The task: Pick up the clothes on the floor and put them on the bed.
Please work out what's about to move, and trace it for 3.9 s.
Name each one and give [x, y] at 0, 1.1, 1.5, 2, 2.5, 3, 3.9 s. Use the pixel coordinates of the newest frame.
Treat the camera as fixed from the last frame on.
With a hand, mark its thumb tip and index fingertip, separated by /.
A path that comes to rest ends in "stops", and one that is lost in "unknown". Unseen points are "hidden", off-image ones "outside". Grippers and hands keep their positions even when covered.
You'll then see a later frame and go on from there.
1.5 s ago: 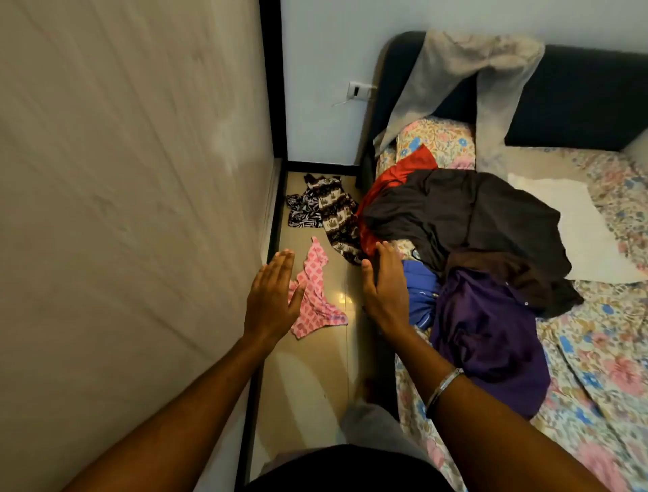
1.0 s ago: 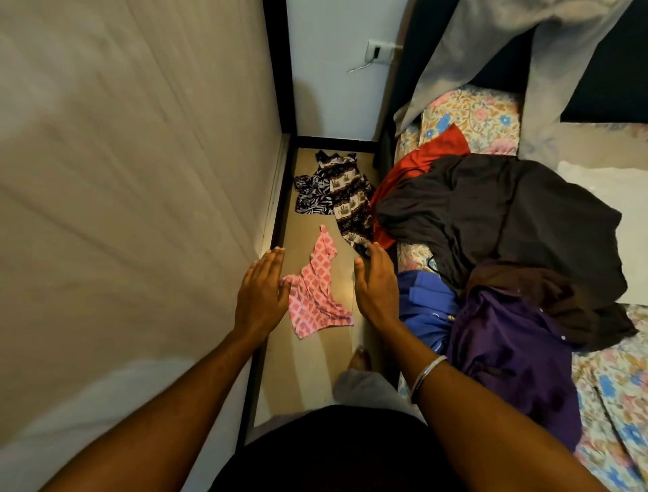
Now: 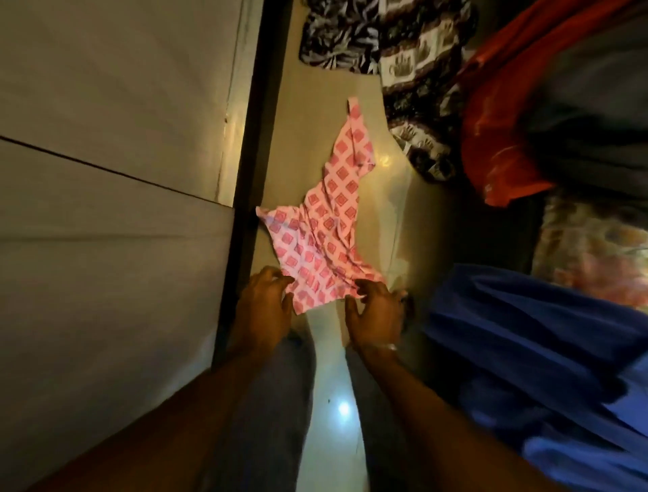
pink patterned top: [324, 235] [415, 263] hidden hidden [609, 64] stops
elephant-print garment: [423, 71] [423, 71] [423, 71] [423, 71] [423, 71] [423, 71] [420, 25]
left hand: [288, 297]/[290, 284] [277, 248]/[286, 227] unknown
right hand: [347, 294]/[353, 282] [592, 261]/[567, 265] unknown

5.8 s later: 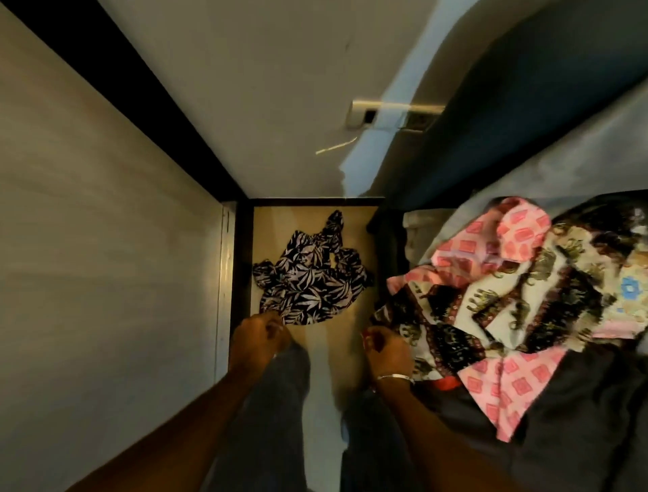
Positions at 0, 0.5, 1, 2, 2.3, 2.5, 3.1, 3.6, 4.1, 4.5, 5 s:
black and white leaf-print top: [311, 276] [309, 276] [314, 270] [423, 292] [503, 285] [561, 262] [491, 294] stops
light grey jeans: [567, 162] [567, 162] [567, 162] [567, 162] [567, 162] [567, 162] outside outside outside [612, 245] [620, 267]
right hand: [369, 341]/[369, 334] [328, 302]/[331, 298] [325, 291]/[329, 291] [549, 300]/[554, 298] outside outside outside outside outside [615, 241]/[620, 233] [614, 456]/[613, 445]

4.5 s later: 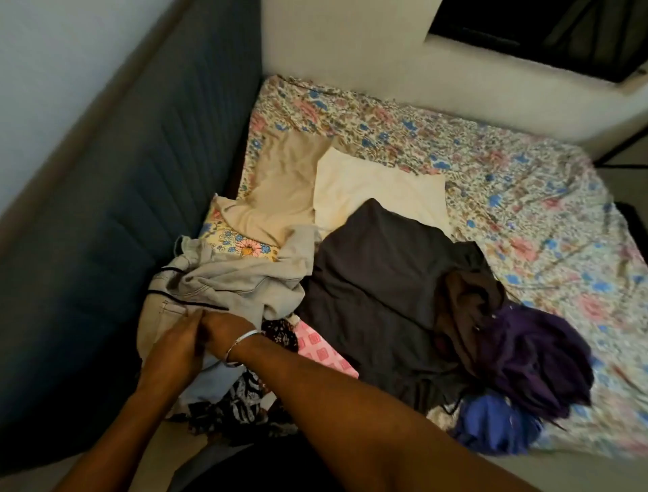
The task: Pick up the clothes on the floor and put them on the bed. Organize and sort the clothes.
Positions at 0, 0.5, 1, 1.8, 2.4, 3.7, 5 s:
light grey jeans: [218, 299] [235, 299] stops
dark grey hoodie: [385, 294] [385, 294] [385, 294] [407, 277] [417, 235] outside outside
left hand: [208, 374]/[208, 340] [305, 362]/[314, 342] [339, 362]/[335, 348] [412, 384]/[409, 349] [478, 191]/[523, 178] outside outside
right hand: [200, 340]/[200, 322] [344, 365]/[340, 356] [380, 377]/[384, 371] [421, 354]/[429, 369] [441, 303]/[477, 274] outside outside

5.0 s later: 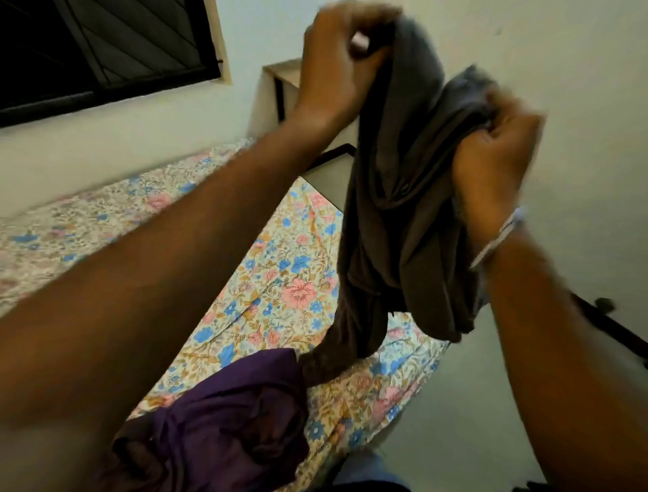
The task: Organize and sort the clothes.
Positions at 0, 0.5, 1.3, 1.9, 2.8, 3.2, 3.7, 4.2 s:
dark grey hoodie: [415, 203] [333, 299] [345, 350] stops
purple button shirt: [228, 426] [228, 426] [228, 445] [250, 382] [319, 301] [260, 370] stops
left hand: [387, 59]/[390, 53] [281, 312]/[281, 307] [212, 469]/[198, 443] [210, 369]/[212, 362] [279, 300]/[286, 286] outside outside outside
right hand: [479, 112]/[467, 101] [342, 295]/[340, 292] [246, 408]/[246, 412] [270, 281]/[262, 286] [320, 248]/[319, 243] [228, 452]/[228, 457] [222, 491]/[244, 457] [205, 447]/[221, 456]

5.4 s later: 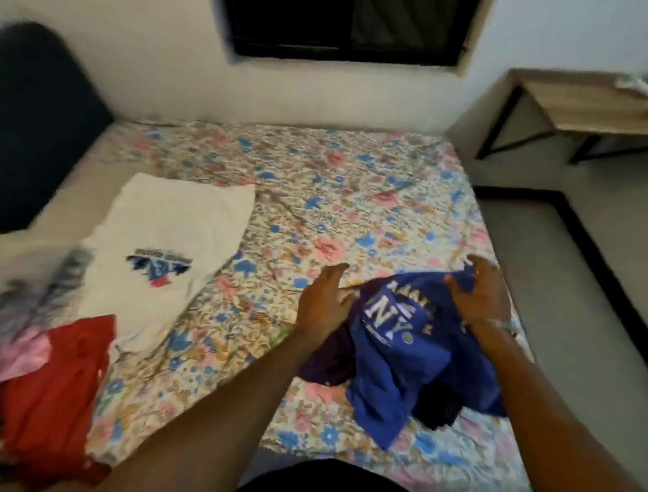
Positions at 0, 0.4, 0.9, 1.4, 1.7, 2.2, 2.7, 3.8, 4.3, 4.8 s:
blue NY shirt: [415, 345] [389, 331] [389, 331] [389, 331] [389, 331] [389, 331] [389, 331] hidden hidden hidden
white mountain-print T-shirt: [167, 249] [167, 249] [167, 249] [167, 249] [167, 249] [133, 238] [90, 225] outside outside outside
left hand: [356, 294]/[347, 267] [158, 412]/[140, 392] outside outside outside outside outside outside outside outside
right hand: [447, 279]/[465, 263] [272, 370]/[271, 356] [106, 451]/[99, 449] [48, 440]/[46, 434] [56, 391]/[80, 379] unknown

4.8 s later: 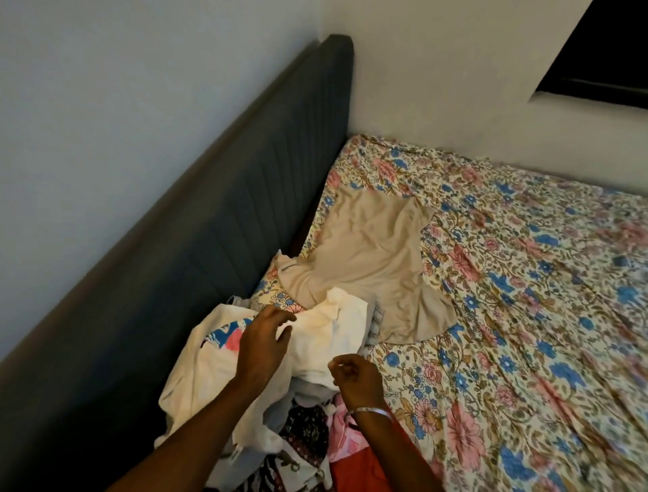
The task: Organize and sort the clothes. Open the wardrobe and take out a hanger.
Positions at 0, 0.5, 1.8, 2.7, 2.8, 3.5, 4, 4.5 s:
beige T-shirt: [373, 259] [373, 259] [204, 375] hidden hidden hidden hidden hidden
left hand: [289, 329]/[294, 319] [318, 302]/[315, 304] [72, 408]/[63, 386] unknown
right hand: [329, 370]/[332, 368] [364, 390]/[364, 394] [247, 349]/[239, 324] outside outside unknown

